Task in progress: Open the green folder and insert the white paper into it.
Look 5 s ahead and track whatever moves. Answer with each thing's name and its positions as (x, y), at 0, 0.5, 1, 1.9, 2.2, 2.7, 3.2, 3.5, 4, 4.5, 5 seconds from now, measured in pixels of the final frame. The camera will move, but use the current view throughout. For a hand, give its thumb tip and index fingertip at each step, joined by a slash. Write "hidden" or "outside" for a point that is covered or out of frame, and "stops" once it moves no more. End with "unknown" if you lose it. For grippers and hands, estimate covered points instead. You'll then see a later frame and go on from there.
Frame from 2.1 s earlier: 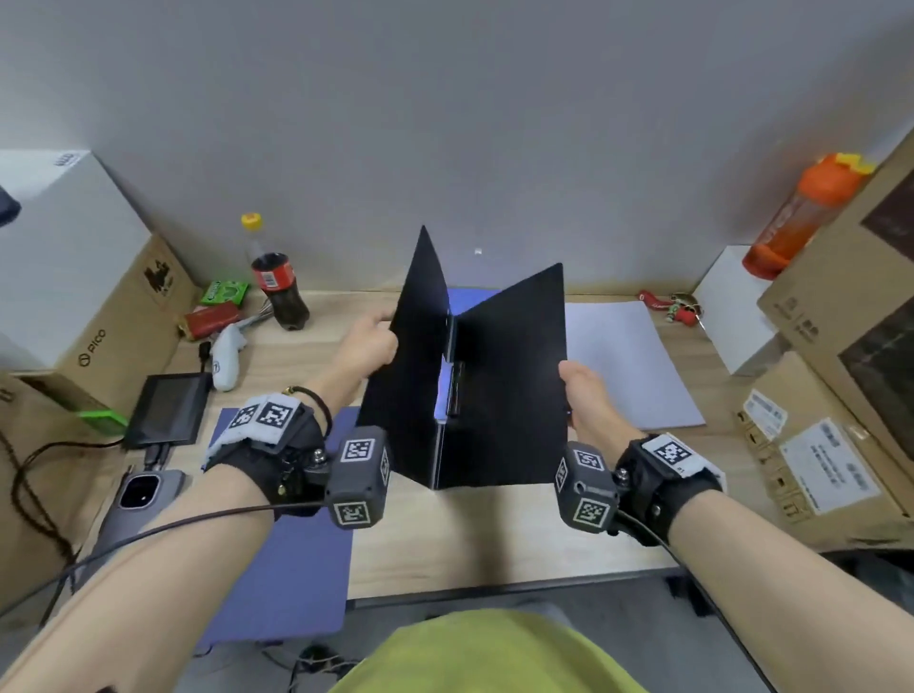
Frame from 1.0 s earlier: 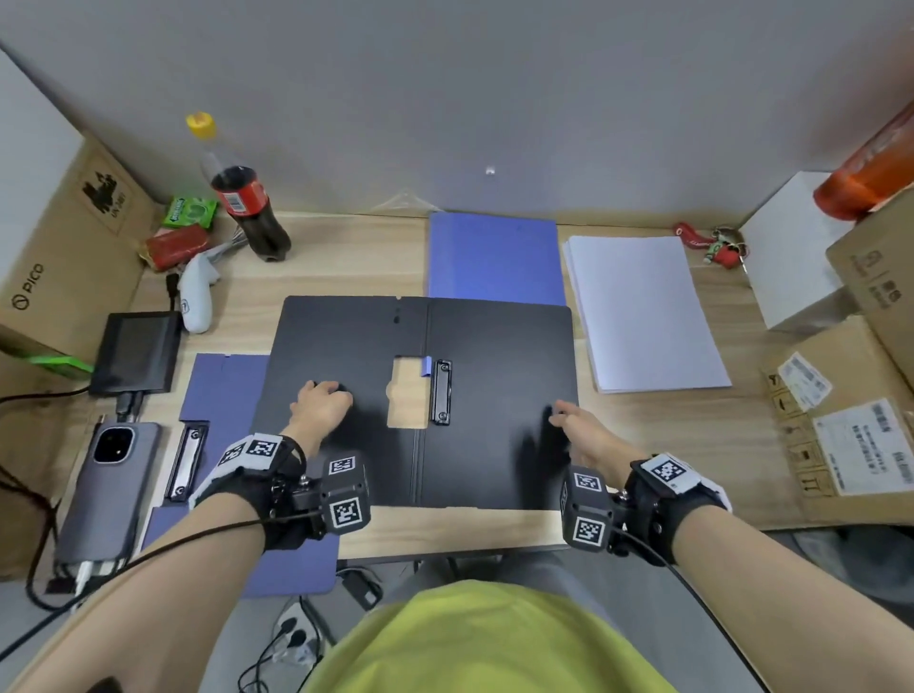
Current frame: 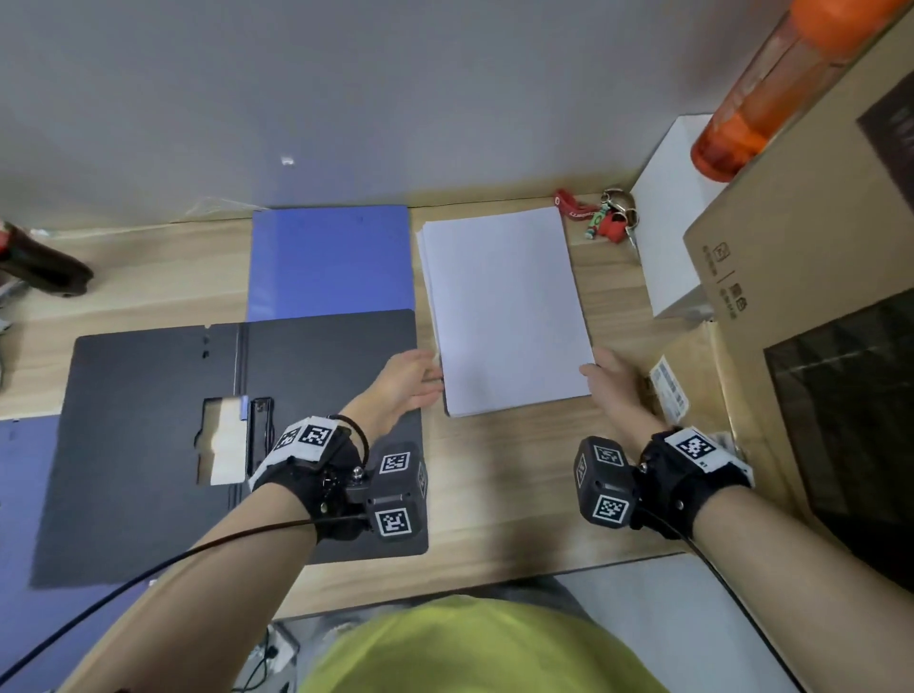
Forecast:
sheaf of white paper: (506, 309) (508, 307) (512, 306) (511, 306) (515, 305) (506, 322) (294, 215) (286, 287) (235, 337) (319, 448) (358, 450)
left hand: (433, 363)/(436, 357) (449, 351)/(449, 352) (459, 352)/(465, 355) (460, 353)/(460, 352) (466, 357)/(476, 349) (411, 394)/(428, 352) (224, 324)/(211, 262) (197, 326)/(224, 316) (162, 341)/(179, 341) (241, 430)/(266, 417) (280, 431)/(255, 421)
right hand: (584, 374)/(579, 369) (595, 369)/(586, 360) (604, 372)/(592, 353) (598, 372)/(591, 345) (595, 375)/(583, 353) (556, 358)/(550, 352) (376, 284)/(361, 255) (357, 345)/(361, 313) (285, 325)/(283, 324) (381, 425)/(368, 429) (420, 430)/(403, 432)

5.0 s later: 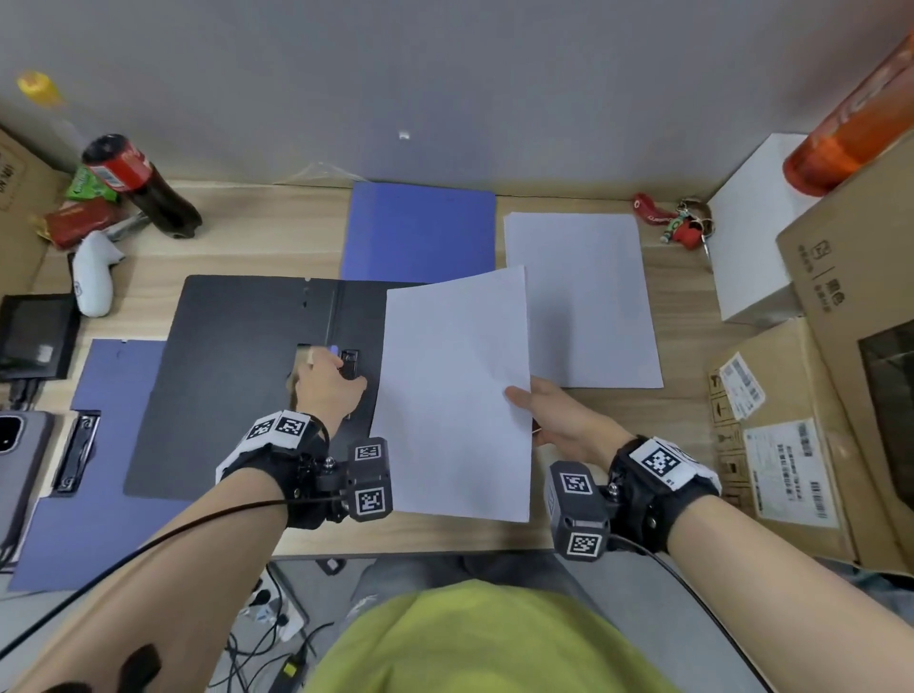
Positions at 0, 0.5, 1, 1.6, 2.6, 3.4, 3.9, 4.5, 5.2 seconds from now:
green folder with black interior: (321, 393) (331, 395) (326, 395) (339, 397) (218, 390) (411, 395) (409, 394) (388, 321) (383, 255)
sheaf of white paper: (454, 396) (437, 385) (421, 395) (394, 379) (394, 379) hidden hidden hidden hidden
left hand: (362, 381)/(339, 370) (345, 380)/(333, 356) (343, 378)/(341, 370) (321, 376)/(322, 356) (58, 374)/(87, 357) (337, 336)/(361, 329) (337, 442)/(349, 425) (323, 351)/(321, 338) (345, 338)/(338, 310)
right hand: (506, 389)/(488, 390) (492, 381)/(486, 381) (479, 386)/(466, 386) (480, 358)/(478, 338) (273, 363)/(263, 363) (491, 401)/(493, 373) (493, 445)/(499, 431) (480, 398)/(485, 381) (464, 346)/(469, 330)

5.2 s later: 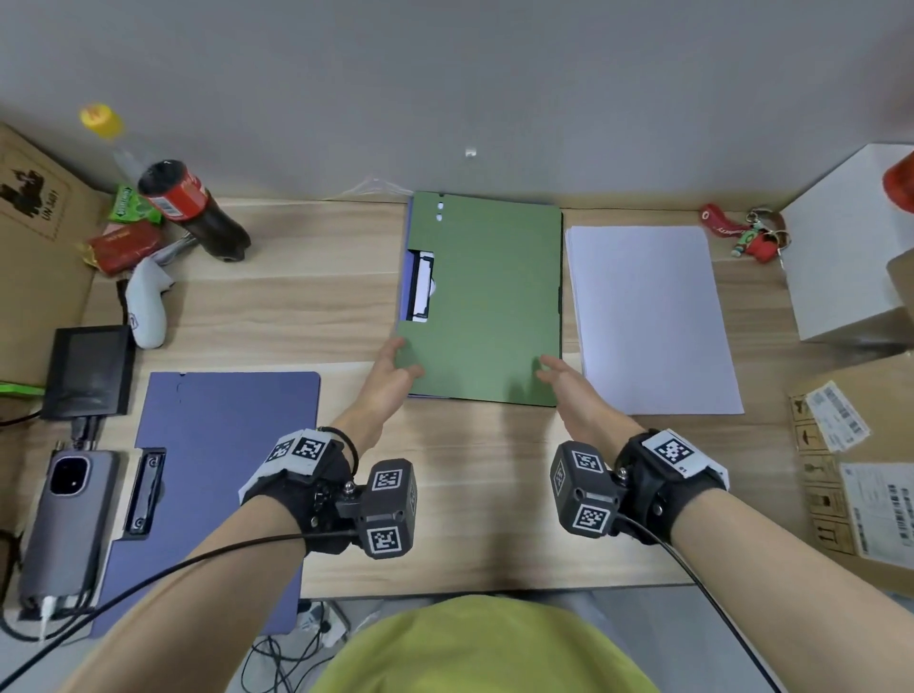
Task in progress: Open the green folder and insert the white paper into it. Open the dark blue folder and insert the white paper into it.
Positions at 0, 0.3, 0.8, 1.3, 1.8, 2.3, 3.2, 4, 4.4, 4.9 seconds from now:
green folder with black interior: (483, 299) (478, 302) (369, 368) stops
dark blue folder with black interior: (214, 479) (214, 479) (209, 487) (276, 475) (308, 463) (283, 467) (497, 374) (399, 389) (399, 412) (397, 408)
left hand: (417, 371)/(403, 338) (411, 368)/(400, 336) (258, 439)/(234, 424) (257, 492)/(263, 463) (241, 479)/(235, 470) (184, 476)/(210, 480) (500, 366)/(458, 324) (245, 355)/(268, 333) (249, 412)/(214, 371) (295, 445)/(288, 414)
right hand: (540, 376)/(538, 356) (548, 368)/(544, 346) (455, 408)/(438, 402) (386, 456)/(372, 448) (396, 456)/(392, 463) (355, 423)/(331, 434) (570, 367)/(527, 354) (562, 413)/(540, 361) (568, 436)/(579, 397) (516, 468)/(514, 438)

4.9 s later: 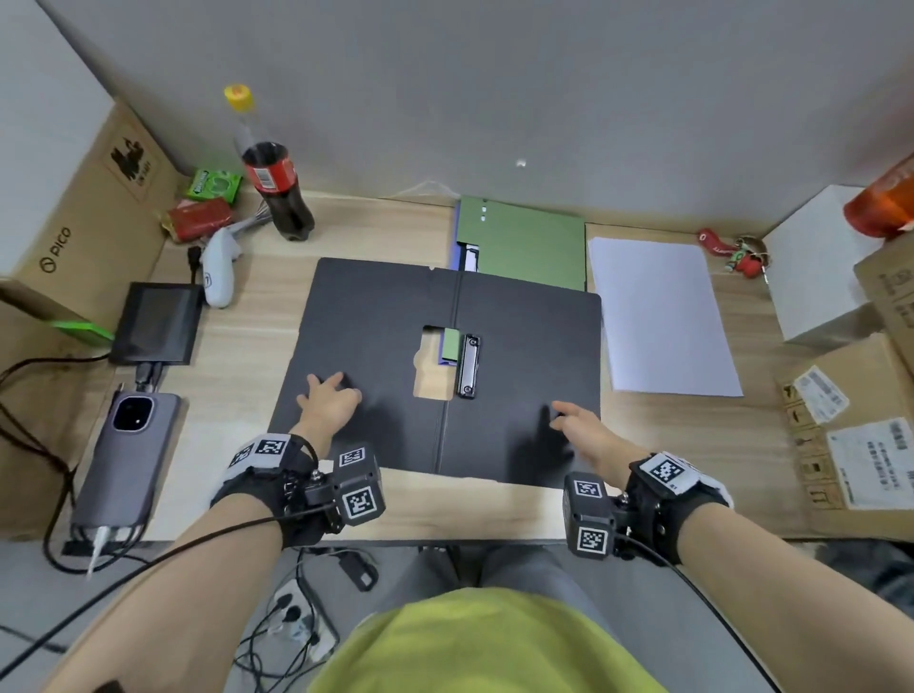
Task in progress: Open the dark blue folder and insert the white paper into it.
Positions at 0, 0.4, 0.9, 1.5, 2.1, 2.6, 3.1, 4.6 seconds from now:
sheaf of white paper: (663, 314) (663, 314) (663, 314) (663, 314) (681, 305) (678, 325) (650, 201) (553, 386)
left hand: (352, 399)/(341, 375) (355, 396)/(337, 377) (537, 338)/(542, 330) (623, 350)/(628, 349) (665, 313)/(645, 313) (637, 344)/(636, 316) (559, 277)/(562, 241) (473, 359)/(448, 339)
right hand: (555, 426)/(549, 405) (540, 424)/(530, 407) (622, 412)/(604, 403) (721, 386)/(715, 364) (724, 389)/(712, 366) (725, 379)/(710, 390) (688, 286)/(678, 275) (603, 379)/(583, 366)

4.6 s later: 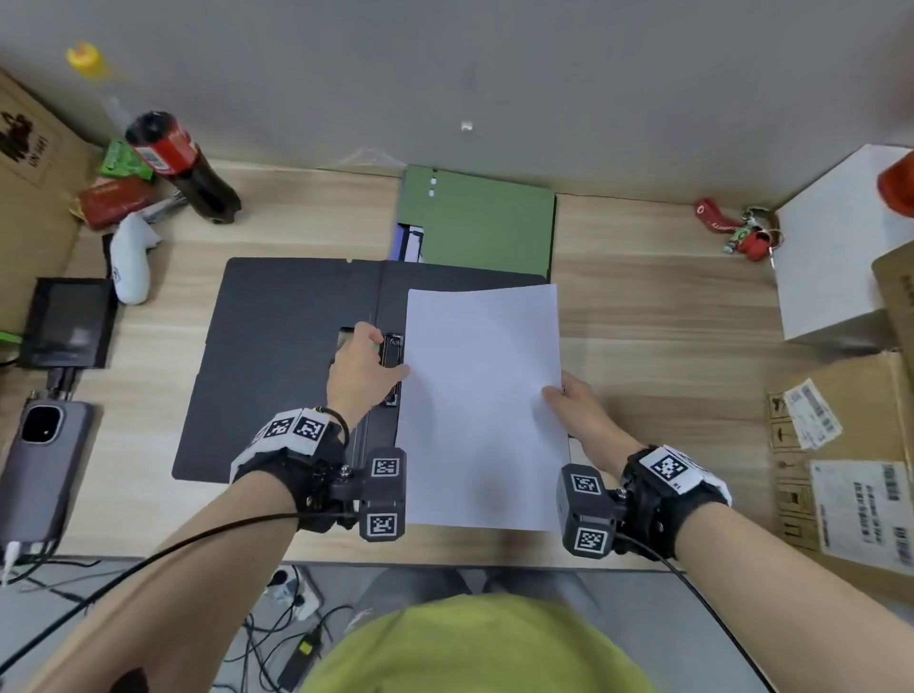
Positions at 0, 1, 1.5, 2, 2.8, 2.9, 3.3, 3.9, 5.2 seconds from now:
dark blue folder with black interior: (357, 379) (367, 370) (370, 368) (369, 368) (368, 386) (368, 386) (363, 383) (300, 376) (479, 372)
sheaf of white paper: (481, 406) (485, 392) (470, 374) (460, 370) (410, 404) (410, 404) (410, 404) (410, 404) hidden
left hand: (405, 365)/(379, 342) (386, 360)/(383, 339) (387, 359)/(385, 334) (388, 363)/(383, 336) (364, 373)/(367, 347) (317, 384)/(322, 359) (203, 468)/(196, 458) (184, 357)/(249, 368) (383, 416)/(402, 392)
right hand: (551, 390)/(531, 374) (556, 375)/(537, 368) (542, 355)/(539, 371) (542, 354)/(539, 366) (522, 369)/(535, 339) (486, 377)/(483, 361) (386, 424)/(383, 411) (267, 363)/(277, 367) (549, 441)/(545, 437)

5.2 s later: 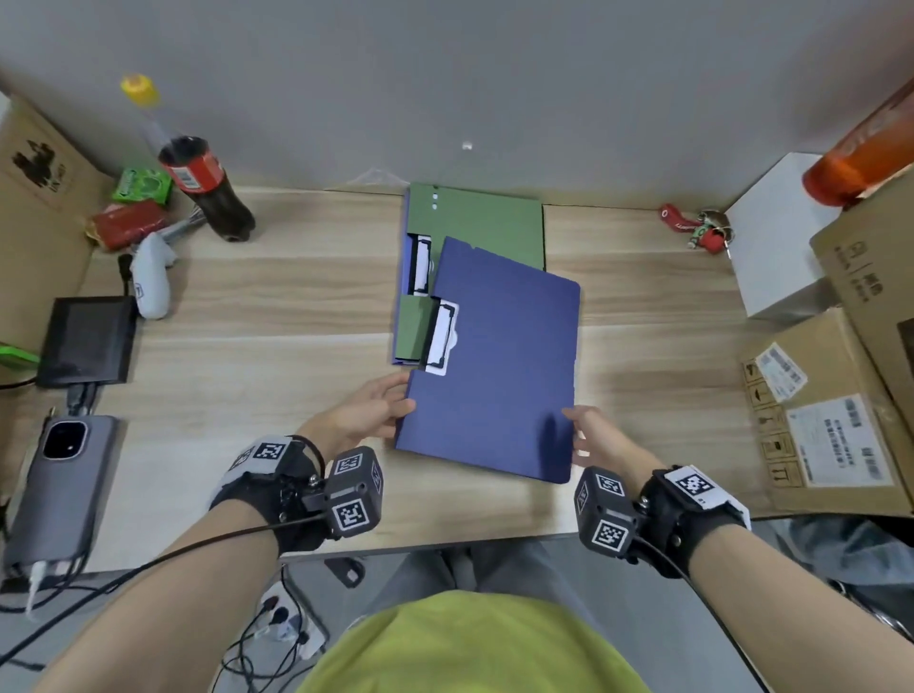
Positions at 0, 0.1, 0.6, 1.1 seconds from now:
dark blue folder with black interior: (494, 360) (496, 339) (476, 275) (476, 270)
left hand: (414, 403)/(429, 380) (415, 380)/(424, 359) (400, 320)/(404, 308) (405, 328)/(398, 298)
right hand: (563, 417)/(559, 415) (563, 392)/(561, 386) (544, 328)/(544, 311) (518, 313)/(538, 299)

